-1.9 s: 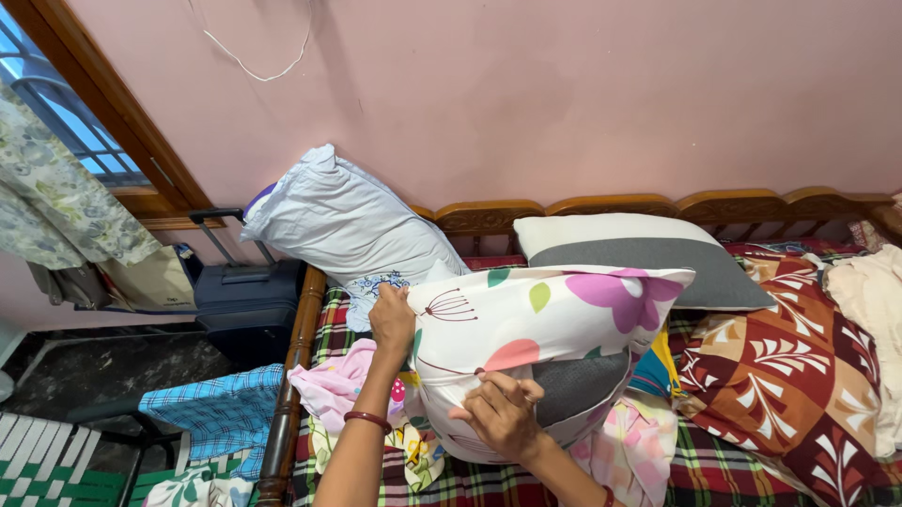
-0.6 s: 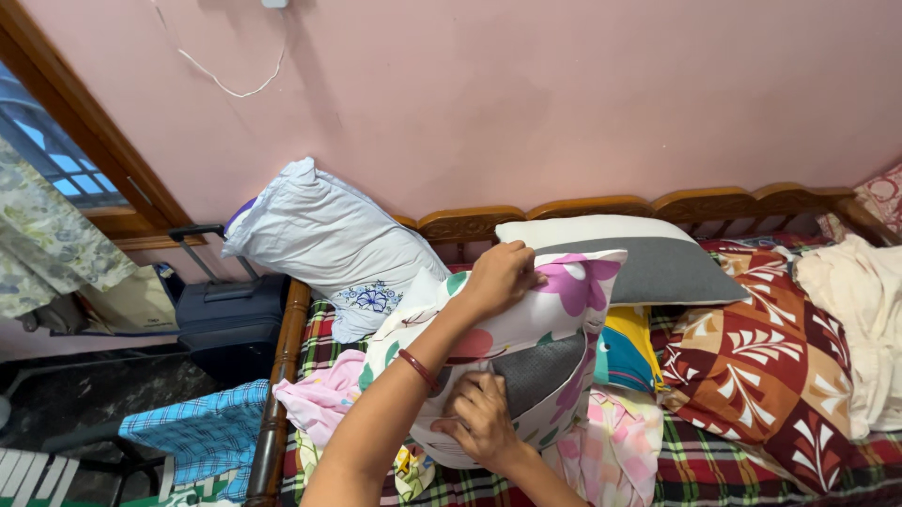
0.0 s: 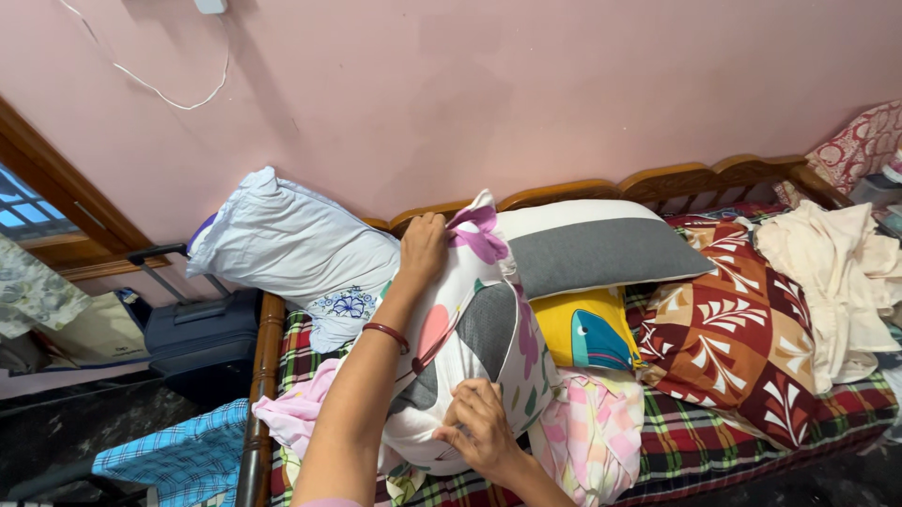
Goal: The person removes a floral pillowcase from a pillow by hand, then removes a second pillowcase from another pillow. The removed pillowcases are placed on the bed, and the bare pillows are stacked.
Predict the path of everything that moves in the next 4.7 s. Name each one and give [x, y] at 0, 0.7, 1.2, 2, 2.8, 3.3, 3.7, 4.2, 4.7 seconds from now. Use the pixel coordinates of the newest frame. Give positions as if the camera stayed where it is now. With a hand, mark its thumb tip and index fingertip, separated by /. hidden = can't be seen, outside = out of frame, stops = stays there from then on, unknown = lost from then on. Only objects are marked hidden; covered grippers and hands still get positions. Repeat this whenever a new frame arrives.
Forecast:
white floral pillowcase: [458, 289] [445, 272] [463, 306] [355, 363] [344, 380] [332, 365] [332, 363] [345, 360] [337, 365]
grey and white checked pillow: [472, 352] [462, 367] [458, 404] [417, 398] [405, 419] [387, 410] [393, 403] [406, 402] [409, 401]
left hand: [454, 232]/[442, 230] [427, 234]/[414, 237] [453, 251]/[446, 269] [296, 287]/[304, 311] [304, 275]/[301, 284] [277, 276]/[280, 291] [273, 278]/[266, 290] [276, 270]/[273, 271] [282, 279]/[250, 274]
right hand: [431, 435]/[452, 424] [452, 469]/[470, 455] [473, 362]/[497, 368] [437, 344]/[429, 328] [382, 423]/[413, 421] [349, 454]/[400, 442] [379, 441]/[416, 443] [412, 431]/[446, 438] [412, 430]/[443, 437]

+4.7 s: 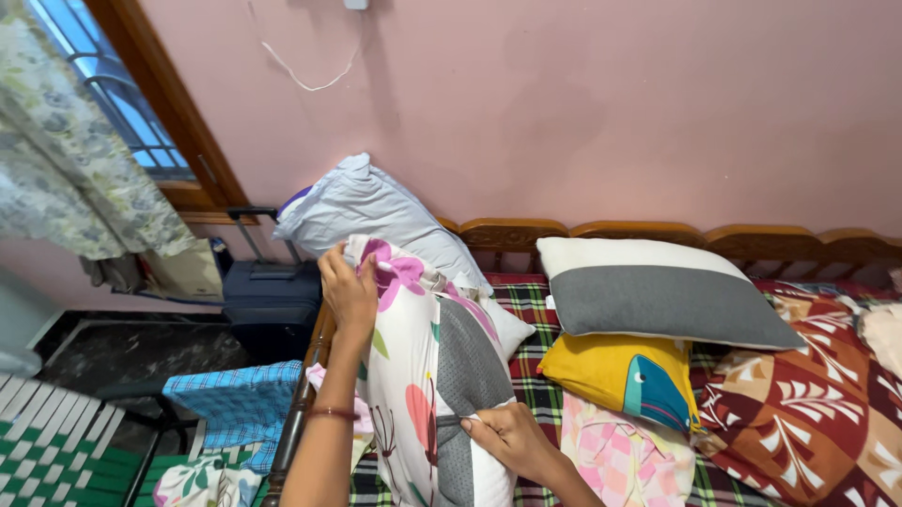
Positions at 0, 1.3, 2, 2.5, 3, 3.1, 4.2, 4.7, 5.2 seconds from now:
white floral pillowcase: [404, 345] [405, 268] [423, 267] [416, 466] [466, 309] [468, 313] [455, 324] [483, 360] [473, 349]
grey and white checked pillow: [468, 394] [446, 374] [463, 377] [474, 387] [532, 341] [532, 326] [513, 265] [492, 233] [481, 236]
left hand: [372, 256]/[345, 245] [372, 308]/[374, 298] [379, 291]/[381, 291] [428, 329]/[418, 333] [487, 388]/[486, 363] [507, 415]/[506, 390] [503, 375]/[477, 361] [489, 324]/[468, 318] [487, 323]/[474, 313]
right hand: [467, 423]/[494, 437] [444, 396]/[467, 409] [472, 403]/[498, 415] [507, 417]/[531, 434] [582, 336]/[577, 361] [588, 310]/[588, 341] [558, 208]/[560, 235] [472, 265]/[491, 209] [476, 216]/[493, 191]

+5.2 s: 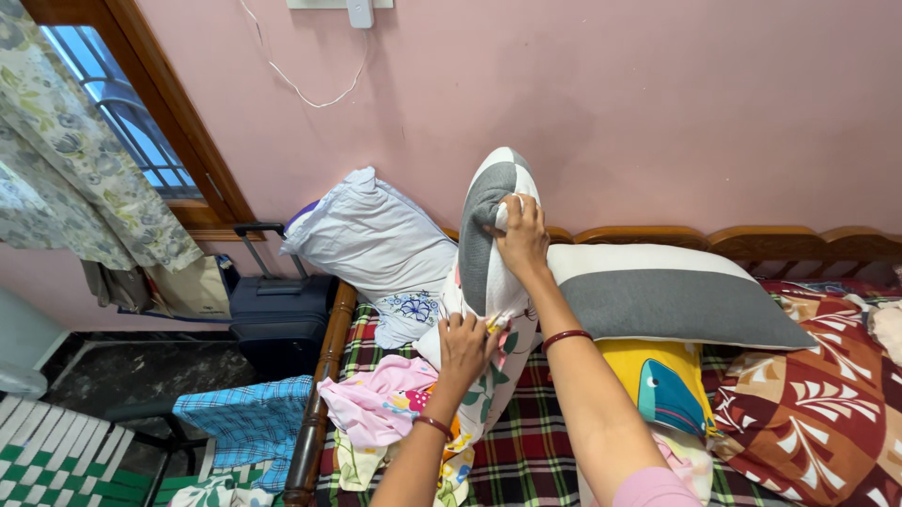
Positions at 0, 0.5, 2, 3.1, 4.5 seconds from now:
white floral pillowcase: [486, 359] [486, 384] [492, 399] [425, 415] [445, 424]
grey and white checked pillow: [493, 246] [494, 258] [411, 381] [339, 340] [352, 355]
left hand: [500, 333]/[487, 323] [483, 337]/[453, 318] [415, 276]/[404, 284] [356, 316]/[294, 325] [386, 338]/[329, 370]
right hand: [488, 227]/[505, 202] [473, 283]/[495, 248] [503, 315]/[516, 284] [419, 399]/[443, 380] [421, 395]/[430, 397]

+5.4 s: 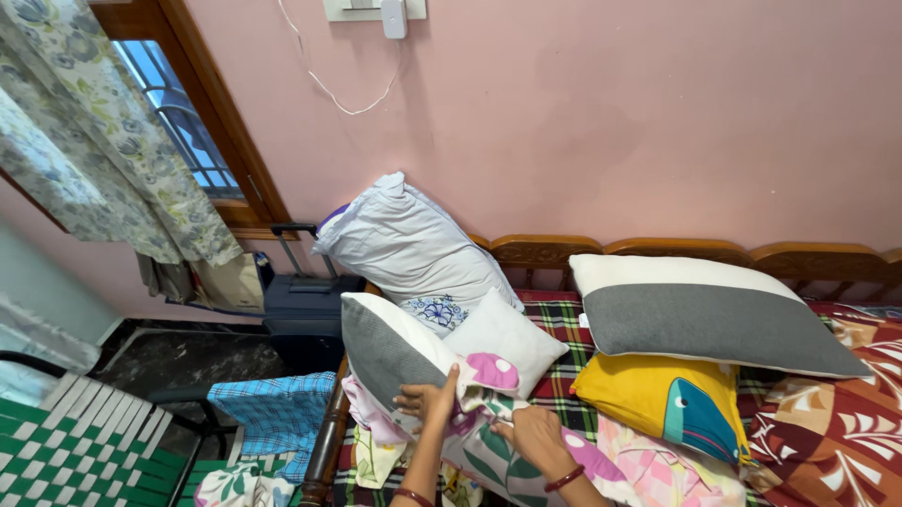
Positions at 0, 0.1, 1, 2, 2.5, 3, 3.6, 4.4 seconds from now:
white floral pillowcase: [500, 444] [501, 448] [517, 462] [518, 465] [515, 466] [505, 450] [532, 388] [538, 373]
grey and white checked pillow: [397, 359] [399, 358] [394, 360] [402, 361] [395, 357] [404, 363] [436, 319] [423, 324]
left hand: [457, 366]/[395, 390] [450, 360]/[392, 386] [449, 369]/[388, 385] [451, 374]/[426, 393] [435, 368]/[422, 381] [437, 377]/[424, 389] [453, 414]/[423, 396] [373, 474]/[345, 473]
right hand: [491, 430]/[521, 432] [491, 425]/[516, 432] [482, 438]/[502, 413] [465, 433]/[485, 408] [485, 429]/[496, 436] [508, 458]/[519, 433] [539, 457]/[552, 415] [498, 425]/[495, 390]

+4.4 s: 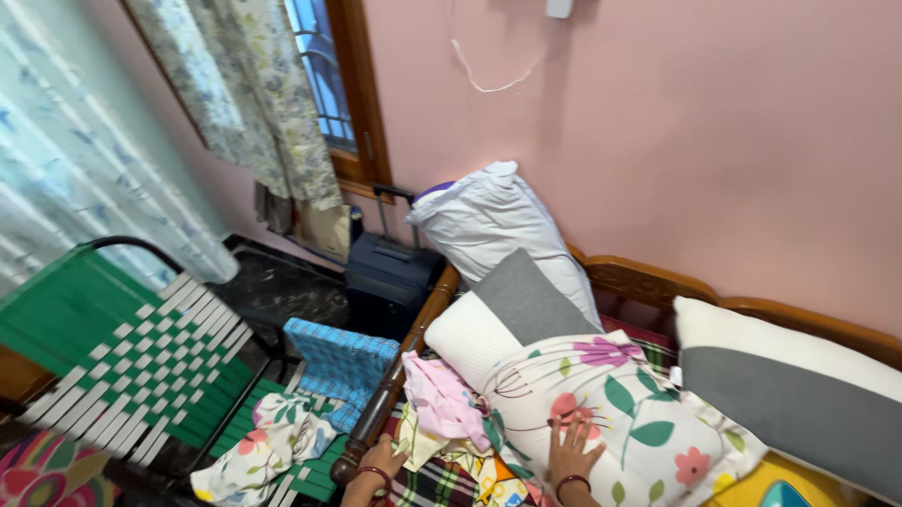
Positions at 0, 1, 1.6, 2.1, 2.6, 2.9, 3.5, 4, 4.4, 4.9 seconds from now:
white floral pillowcase: [613, 415] [557, 449] [561, 454] [557, 464] [573, 464] [574, 468] [576, 471] [572, 475] [575, 484] [582, 492]
grey and white checked pillow: [505, 321] [476, 324] [510, 327] [508, 330] [533, 326] [527, 324] [530, 340] [526, 338] [522, 349] [522, 355]
left hand: [417, 446]/[392, 433] [497, 402]/[512, 406] outside/[551, 444] [501, 360]/[498, 349] [534, 366]/[535, 338] [530, 373]/[531, 340] [528, 365]/[528, 340] [538, 380]/[526, 341] [541, 383]/[513, 341] [541, 386]/[507, 346]
right hand: [552, 451]/[560, 414] [590, 395]/[596, 398] [581, 423]/[593, 424] [541, 438]/[557, 450] [576, 497]/outside [557, 427]/[587, 432] [553, 474]/[562, 484] [538, 424]/[571, 423] [537, 459]/[548, 458] [549, 483]/[565, 491]

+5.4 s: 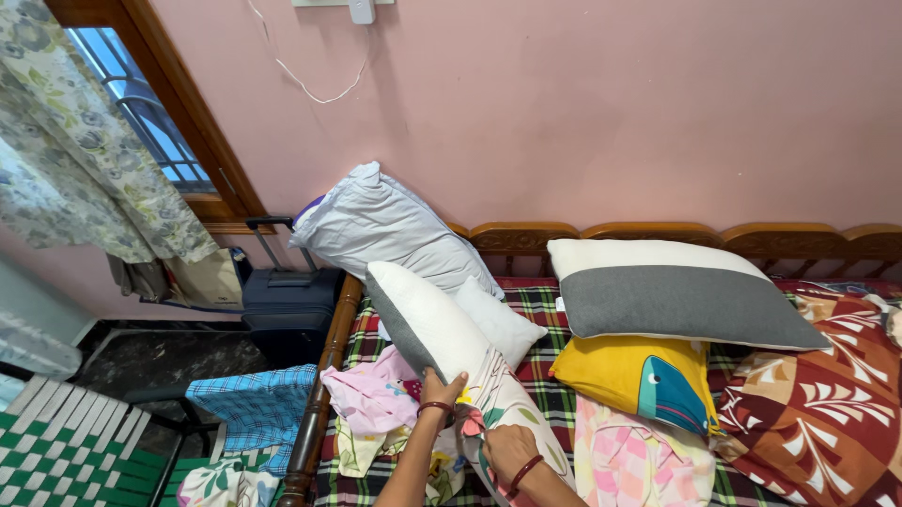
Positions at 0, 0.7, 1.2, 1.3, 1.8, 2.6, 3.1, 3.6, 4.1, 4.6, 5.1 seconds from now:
white floral pillowcase: [507, 430] [514, 434] [511, 427] [511, 427] [512, 437] [512, 428] [508, 433] [543, 434] [511, 414] [483, 393] [479, 381]
grey and white checked pillow: [430, 331] [441, 321] [438, 321] [439, 320] [440, 321] [445, 328] [439, 331] [435, 319] [393, 346] [373, 335] [366, 331]
left hand: [466, 373]/[433, 364] [488, 363]/[438, 347] [482, 362]/[431, 347] [482, 362]/[432, 347] [484, 360]/[430, 346] [478, 363]/[429, 351] [482, 382]/[465, 403] [478, 333]/[483, 363] [429, 339]/[439, 354] [388, 321]/[404, 325] [379, 321]/[397, 322]
right hand: [484, 445]/[495, 449] [515, 449]/[541, 449] [498, 435]/[511, 442] [508, 449]/[521, 455] [491, 410]/[518, 394] [503, 450]/[519, 455] [526, 478]/[537, 464] [578, 455]/[587, 425] [553, 391]/[551, 375] [554, 367]/[547, 359] [572, 372]/[576, 354]

